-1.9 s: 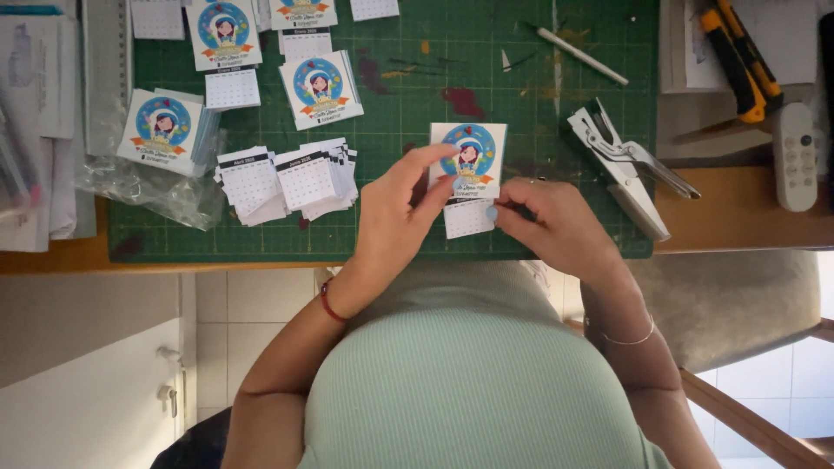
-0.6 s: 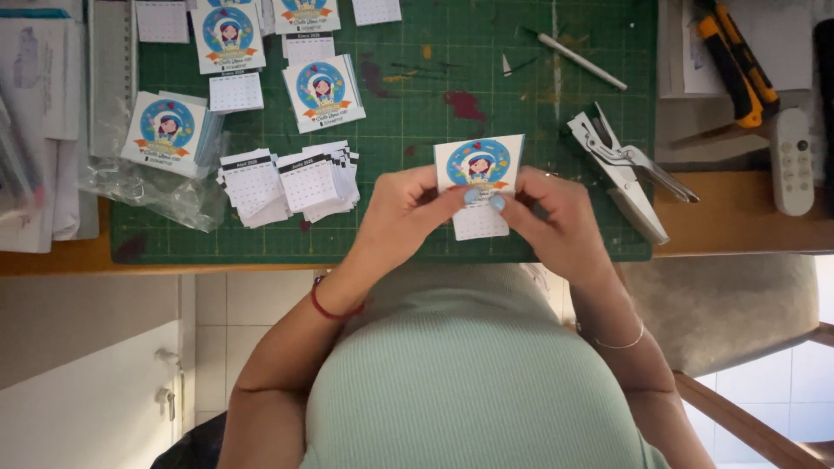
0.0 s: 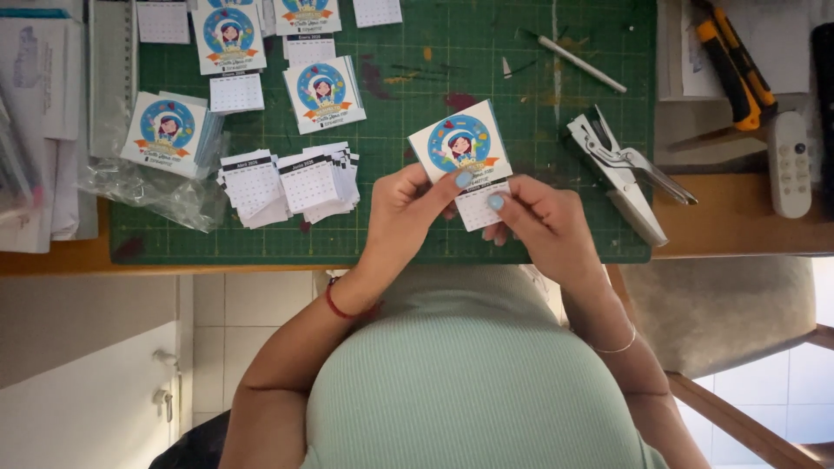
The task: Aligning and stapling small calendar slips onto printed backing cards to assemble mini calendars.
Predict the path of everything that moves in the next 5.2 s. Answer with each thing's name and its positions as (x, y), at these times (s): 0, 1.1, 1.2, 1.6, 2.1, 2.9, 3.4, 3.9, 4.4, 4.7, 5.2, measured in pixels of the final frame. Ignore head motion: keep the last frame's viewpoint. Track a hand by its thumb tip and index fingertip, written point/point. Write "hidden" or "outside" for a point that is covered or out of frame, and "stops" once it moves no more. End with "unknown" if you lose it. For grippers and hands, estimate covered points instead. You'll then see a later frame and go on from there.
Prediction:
printed backing card with cartoon girl: (460, 147) (463, 144) (463, 144) (464, 146) (470, 150) (467, 157) (429, 121) (416, 112) (426, 118) (423, 119) (435, 123)
small calendar slip pad: (485, 206) (487, 206) (487, 206) (487, 207) (490, 212) (491, 217) (472, 175) (470, 161) (478, 164) (474, 164) (478, 173)
metal plier stapler: (623, 175) (623, 175) (623, 175) (623, 175) (623, 175) (623, 175) (613, 164) (539, 225) (511, 218) (502, 202) (502, 195)
left hand: (461, 178)/(463, 181) (460, 177)/(466, 182) (461, 176)/(467, 182) (463, 177)/(467, 185) (465, 182)/(467, 198) (465, 192)/(462, 207) (433, 160)/(436, 166) (426, 147)/(431, 169) (437, 153)/(442, 168) (433, 154)/(439, 165) (438, 157)/(445, 172)
right hand: (497, 200)/(487, 214) (500, 199)/(487, 210) (500, 200)/(486, 211) (501, 203)/(486, 211) (498, 183)/(494, 188) (498, 188)/(493, 188) (615, 200)/(640, 155) (555, 275)/(540, 229) (522, 263)/(519, 205) (517, 249)/(513, 193) (513, 239)/(506, 192)

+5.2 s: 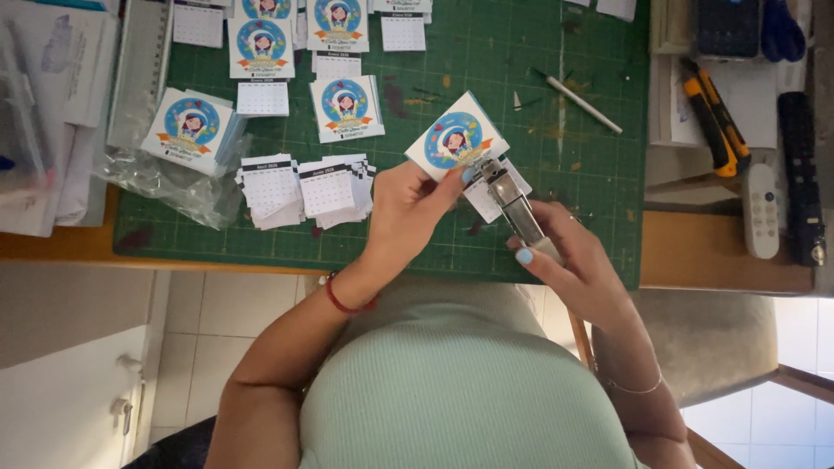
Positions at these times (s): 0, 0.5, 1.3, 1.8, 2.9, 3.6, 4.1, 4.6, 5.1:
printed backing card with cartoon girl: (457, 141) (460, 138) (468, 135) (472, 138) (507, 88) outside hidden hidden hidden
small calendar slip pad: (494, 190) (494, 191) (500, 193) (500, 195) (515, 157) (437, 59) hidden hidden hidden
metal plier stapler: (517, 211) (521, 213) (524, 211) (522, 214) (533, 175) (569, 199) (618, 179) (616, 185) (617, 186)
left hand: (458, 172)/(463, 187) (460, 173)/(460, 193) (471, 183)/(467, 204) (472, 180)/(471, 207) (549, 231)/(537, 161) outside outside (341, 118)/(338, 59) (334, 127)/(321, 73)
right hand: (521, 254)/(515, 210) (515, 250)/(520, 205) (515, 247)/(519, 209) (514, 250)/(517, 212) (507, 205)/(522, 186) (556, 238)/(580, 198) (590, 215)/(639, 183) (606, 206)/(647, 182) (607, 206)/(656, 181)

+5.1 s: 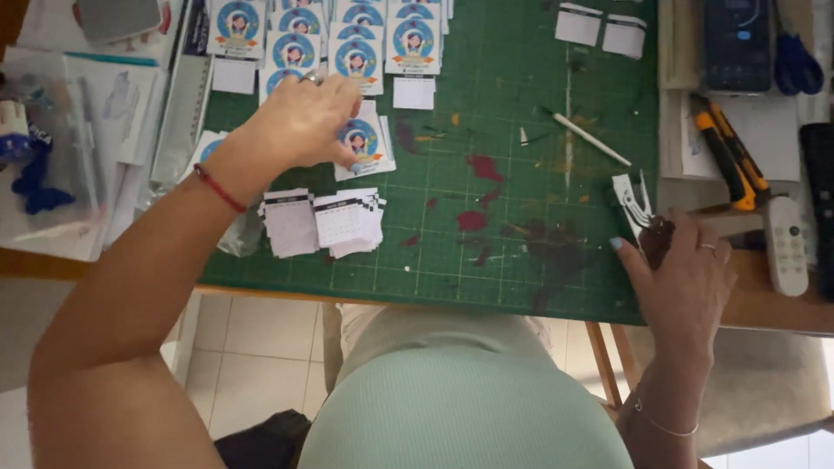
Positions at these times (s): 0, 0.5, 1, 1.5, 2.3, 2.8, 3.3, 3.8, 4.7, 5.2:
metal plier stapler: (637, 219) (656, 234) stops
slim white craft knife: (590, 138) (588, 125) (614, 25) outside outside (670, 3) (568, 195) (558, 231) (527, 253) (518, 257)
small calendar slip pad: hidden hidden outside outside hidden hidden (520, 219) (529, 220) (512, 231) (512, 235)
left hand: (358, 164)/(346, 116) (443, 81)/(442, 30) outside outside outside outside/(554, 14) (513, 249)/(530, 225) (508, 239)/(509, 185) (493, 240)/(506, 224) (492, 245)/(501, 236)
right hand: (623, 241)/(674, 217) (608, 150)/(620, 139) (636, 45)/(636, 42) (619, 11)/outside outside (645, 33)/(641, 52) (547, 218)/(522, 225) (550, 235)/(550, 224) (539, 250)/(535, 235) (529, 253)/(529, 243)

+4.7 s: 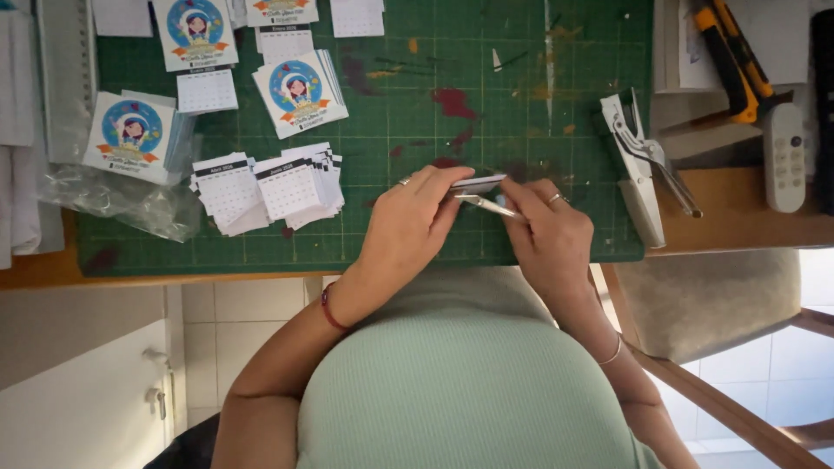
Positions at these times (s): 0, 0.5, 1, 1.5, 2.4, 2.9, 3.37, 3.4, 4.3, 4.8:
slim white craft knife: (495, 207) (486, 212) (482, 224) (499, 222) (521, 205) (507, 203) (486, 206) (485, 206) (570, 160) (570, 160)
small calendar slip pad: (477, 184) (477, 188) (470, 192) (475, 193) (482, 202) (481, 193) (475, 188) (475, 188) (469, 187) (465, 196)
left hand: (456, 195)/(470, 176) (456, 201)/(465, 190) (455, 200)/(466, 191) (456, 198)/(466, 190) (454, 209)/(462, 209) (447, 195)/(457, 193) (445, 197)/(449, 194) (446, 197)/(449, 194) (438, 192)/(442, 191) (437, 197)/(435, 201)
right hand: (510, 201)/(505, 184) (499, 206)/(499, 193) (508, 209)/(490, 186) (513, 204)/(509, 174) (504, 208)/(503, 223) (507, 205)/(504, 205) (501, 202)/(496, 195) (502, 202)/(497, 196) (497, 198)/(491, 170) (492, 195)/(482, 188)

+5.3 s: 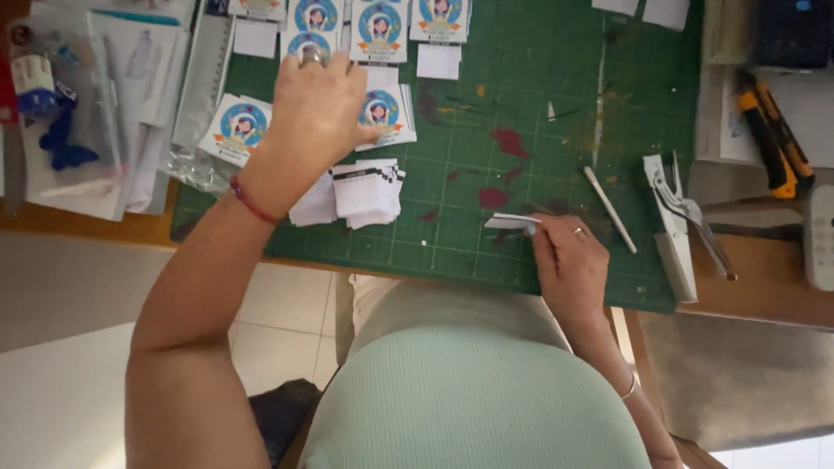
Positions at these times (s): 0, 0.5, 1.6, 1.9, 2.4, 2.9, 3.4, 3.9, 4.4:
small calendar slip pad: (511, 223) (510, 221) (515, 220) (510, 230) (508, 236) (506, 239) (520, 240) (524, 237) (529, 231)
printed backing card with cartoon girl: (382, 116) (382, 111) (468, 166) (527, 201) (522, 190) (521, 195) (526, 191) (529, 184) (520, 173)
left hand: (380, 126)/(350, 82) (379, 132)/(350, 80) (432, 166)/(455, 143) (491, 205)/(526, 182) (497, 207)/(519, 153) (493, 204)/(514, 157) (499, 204)/(514, 156) (515, 208)/(516, 211) (511, 199)/(510, 208)
right hand: (539, 227)/(530, 220) (540, 225)/(528, 219) (542, 223)/(532, 218) (540, 230)/(542, 238) (535, 238)/(542, 250) (533, 237)/(529, 245) (534, 223)/(521, 229) (544, 220)/(529, 226) (541, 223)/(528, 231)

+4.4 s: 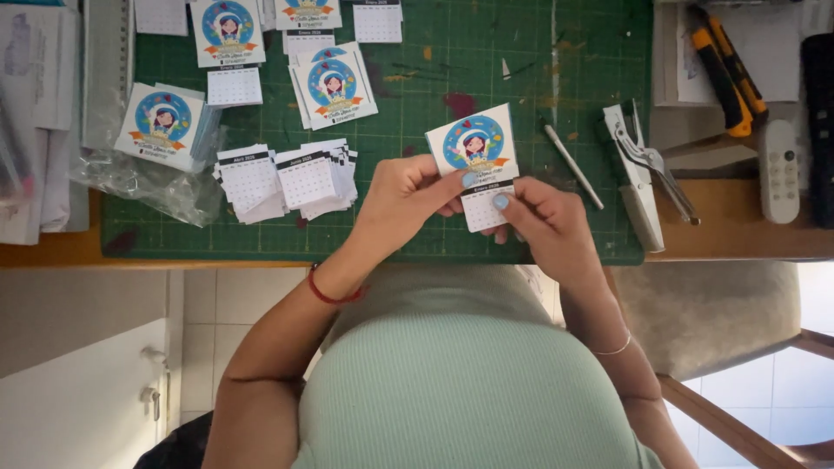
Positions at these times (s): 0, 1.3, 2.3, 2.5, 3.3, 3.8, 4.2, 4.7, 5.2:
metal plier stapler: (637, 175) (637, 175) (637, 175) (637, 175) (637, 175) (637, 175) (644, 168) (539, 228) (528, 222)
small calendar slip pad: (489, 207) (490, 207) (492, 206) (492, 205) (499, 212) (485, 196) (479, 176) (480, 146) (471, 140)
printed backing card with cartoon girl: (473, 147) (475, 146) (477, 145) (476, 144) (484, 154) (465, 134) (454, 109) (434, 78) (423, 78)
left hand: (466, 176)/(467, 185) (466, 178)/(468, 193) (468, 180)/(469, 189) (469, 177)/(471, 188) (473, 187)/(474, 198) (457, 171)/(452, 194) (448, 152)/(435, 178) (432, 129)/(439, 152) (423, 125)/(432, 146)
right hand: (501, 198)/(488, 208) (501, 200)/(488, 207) (501, 197)/(489, 204) (502, 196)/(490, 205) (501, 183)/(502, 191) (577, 186)/(592, 160) (634, 204)/(664, 168) (535, 279)/(536, 221) (527, 274)/(519, 229)

